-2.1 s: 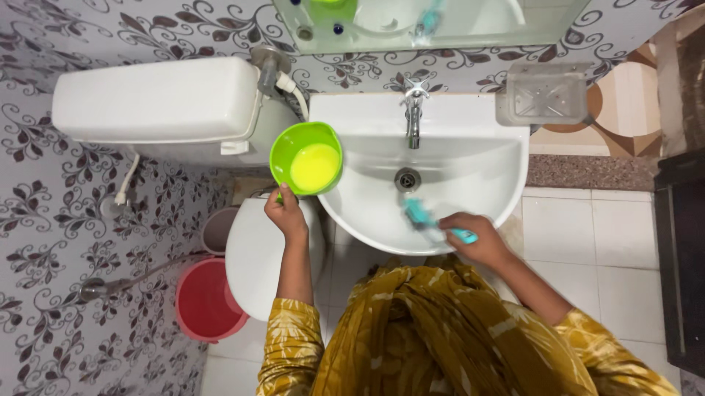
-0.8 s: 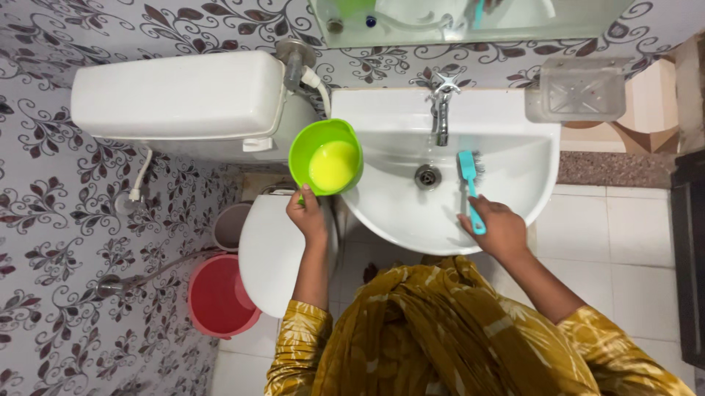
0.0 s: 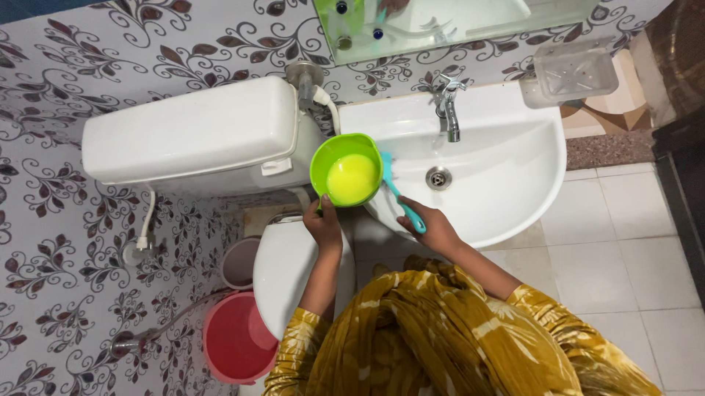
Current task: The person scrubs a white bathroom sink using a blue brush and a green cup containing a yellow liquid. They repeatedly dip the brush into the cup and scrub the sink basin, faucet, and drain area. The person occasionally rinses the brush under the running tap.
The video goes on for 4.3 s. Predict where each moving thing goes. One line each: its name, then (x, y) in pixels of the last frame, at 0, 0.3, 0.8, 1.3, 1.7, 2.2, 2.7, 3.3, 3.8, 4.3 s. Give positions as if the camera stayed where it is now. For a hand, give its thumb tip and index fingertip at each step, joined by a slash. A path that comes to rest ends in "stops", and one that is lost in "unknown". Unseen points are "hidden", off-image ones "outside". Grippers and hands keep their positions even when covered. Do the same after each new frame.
blue scrub brush: (400, 196) (476, 183) (434, 204) (495, 181) (450, 191) (462, 188) (449, 193) (455, 187) (463, 185) (454, 190)
right hand: (401, 222)/(402, 201) (455, 207)/(460, 191) (442, 236)/(434, 202) (502, 206)/(507, 191) (461, 206)/(458, 196) (471, 208)/(468, 198) (463, 215)/(457, 204) (470, 203)/(459, 197) (477, 198)/(468, 196) (472, 200)/(460, 195)

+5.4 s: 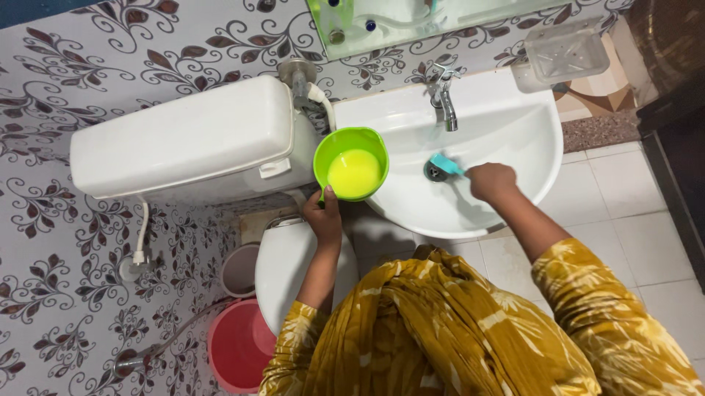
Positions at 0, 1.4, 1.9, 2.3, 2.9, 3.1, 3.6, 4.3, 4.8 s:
green plastic cup: (351, 164) (347, 161) (343, 166) (335, 162) (336, 163) (335, 162) (336, 161) (342, 161) (342, 161)
blue scrub brush: (462, 173) (455, 198) (483, 182) (484, 182) (484, 163) (448, 187) (436, 191) (496, 166) (475, 169)
right hand: (477, 185)/(462, 179) (479, 215)/(471, 205) (498, 204)/(492, 197) (503, 213)/(497, 198) (506, 182)/(493, 177) (470, 204)/(456, 195) (461, 211)/(451, 200) (495, 198)/(494, 183) (470, 199)/(467, 183)

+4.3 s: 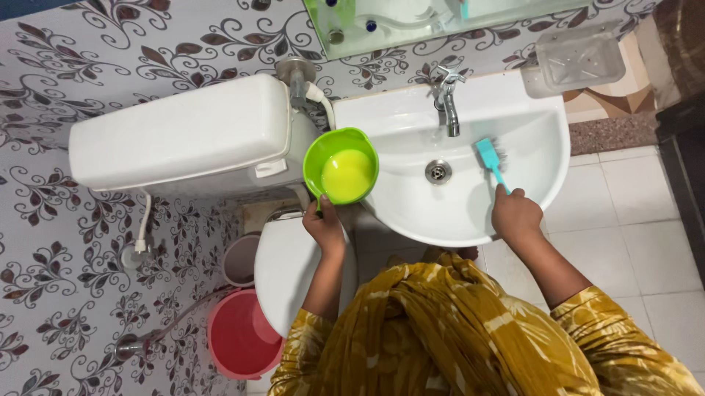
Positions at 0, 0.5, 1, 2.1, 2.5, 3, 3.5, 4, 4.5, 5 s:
blue scrub brush: (498, 174) (476, 176) (454, 171) (444, 181) (393, 183) (410, 184) (455, 202) (429, 190) (422, 196) (419, 200)
right hand: (495, 206)/(495, 191) (471, 206)/(468, 189) (464, 196)/(459, 185) (459, 203)/(450, 186) (419, 208)/(410, 189) (427, 207)/(419, 190) (475, 220)/(464, 205) (448, 215)/(438, 196) (440, 217)/(432, 200) (442, 221)/(435, 205)

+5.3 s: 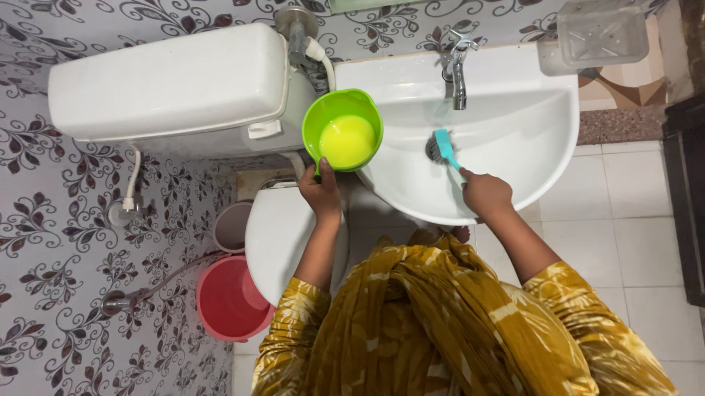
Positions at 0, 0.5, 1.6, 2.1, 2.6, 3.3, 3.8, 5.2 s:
blue scrub brush: (454, 163) (452, 172) (453, 160) (480, 188) (506, 178) (460, 189) (477, 188) (500, 156)
right hand: (465, 187)/(458, 173) (463, 195)/(461, 179) (453, 186)/(455, 174) (484, 204)/(483, 194) (502, 197)/(505, 190) (474, 202)/(474, 197) (484, 203)/(483, 194) (517, 195)/(501, 159)

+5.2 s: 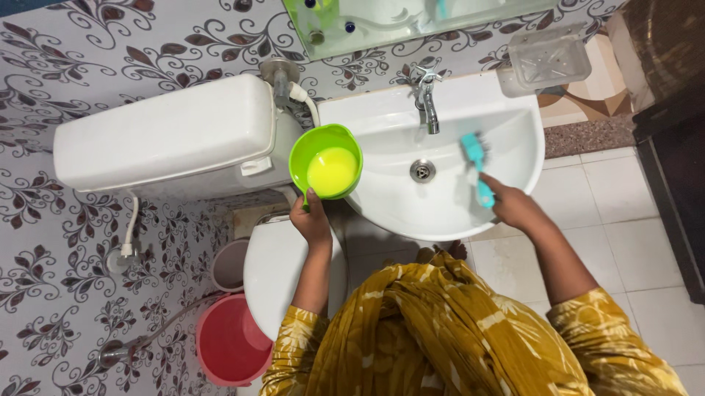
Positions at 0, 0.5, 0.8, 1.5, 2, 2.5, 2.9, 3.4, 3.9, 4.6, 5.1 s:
green plastic cup: (326, 162) (326, 162) (326, 162) (325, 161) (326, 161) (331, 163) (371, 186) (409, 198) (417, 198) (422, 208) (415, 128)
blue scrub brush: (479, 171) (443, 183) (485, 168) (440, 191) (461, 184) (477, 179) (491, 176) (495, 171) (498, 160) (469, 173) (465, 194)
left hand: (310, 190)/(322, 198) (310, 190)/(322, 196) (311, 190)/(322, 199) (308, 189)/(319, 197) (308, 189)/(319, 191) (309, 189)/(319, 195) (331, 204)/(337, 224) (363, 221)/(374, 228) (371, 225)/(384, 234) (368, 233)/(383, 239) (367, 153)/(375, 157)
right hand: (500, 206)/(481, 174) (471, 177)/(452, 183) (499, 193)/(502, 181) (459, 210)/(455, 202) (475, 200)/(470, 195) (494, 200)/(489, 193) (510, 199)/(499, 192) (519, 192)/(505, 185) (523, 176)/(512, 172) (493, 188)/(479, 181) (493, 209)/(478, 199)

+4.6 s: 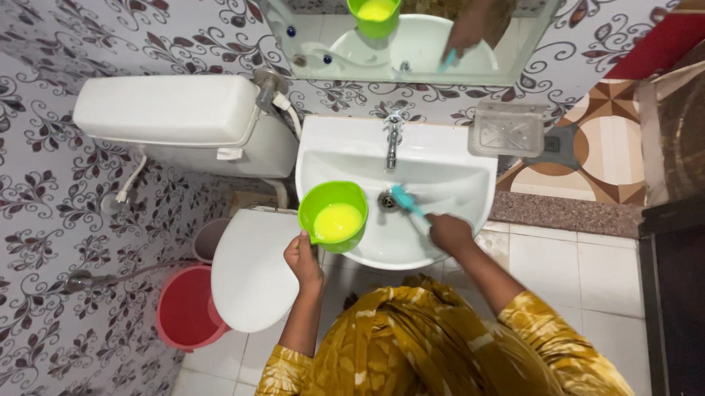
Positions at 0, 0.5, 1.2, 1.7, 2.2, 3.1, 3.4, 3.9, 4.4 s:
green plastic cup: (334, 216) (346, 148) (354, 121) stops
blue scrub brush: (416, 209) (407, 227) (391, 227) (407, 221) (409, 220) (402, 212) (410, 222) (404, 218) (402, 216)
left hand: (304, 233)/(316, 242) (321, 164)/(330, 171) (331, 138)/(328, 138) (323, 141)/(316, 132) (330, 163)/(309, 150) (407, 234)/(408, 215) (415, 237)/(417, 223) (407, 233)/(408, 217) (410, 238)/(410, 217)
right hand: (433, 228)/(425, 219) (427, 247)/(419, 234) (409, 253)/(402, 232) (412, 242)/(414, 233) (406, 249)/(417, 234) (408, 237)/(408, 222) (413, 237)/(412, 229) (411, 237)/(409, 225) (415, 243)/(413, 229)

